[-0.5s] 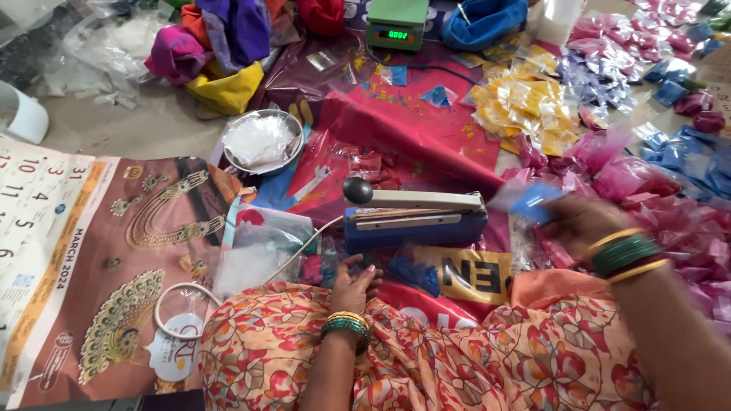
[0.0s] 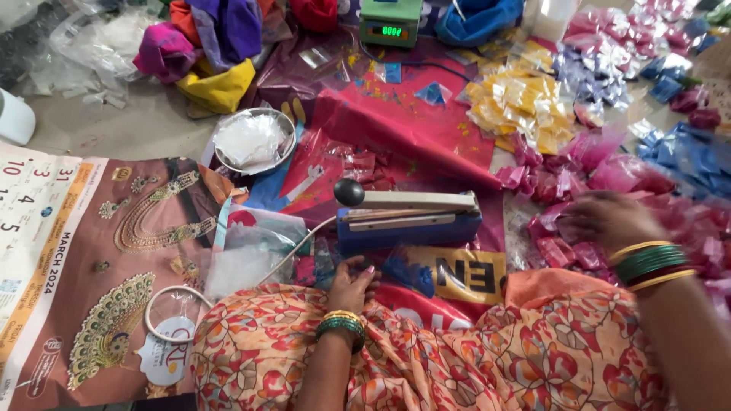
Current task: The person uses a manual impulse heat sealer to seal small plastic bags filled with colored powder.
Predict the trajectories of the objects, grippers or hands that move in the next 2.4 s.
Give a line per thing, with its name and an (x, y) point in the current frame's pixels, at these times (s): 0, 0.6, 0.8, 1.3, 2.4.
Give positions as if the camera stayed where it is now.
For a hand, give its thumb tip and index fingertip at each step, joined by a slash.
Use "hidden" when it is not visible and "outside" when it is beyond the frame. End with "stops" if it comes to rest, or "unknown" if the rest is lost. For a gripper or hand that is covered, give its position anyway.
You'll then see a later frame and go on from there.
left hand: (371, 267)/(363, 259) (382, 271)/(380, 266) (384, 272)/(381, 267) (401, 279)/(380, 243) (388, 271)/(383, 273)
right hand: (593, 199)/(579, 199) (437, 261)/(460, 244) (445, 270)/(450, 261) (434, 255)/(433, 249) (405, 277)/(403, 276)

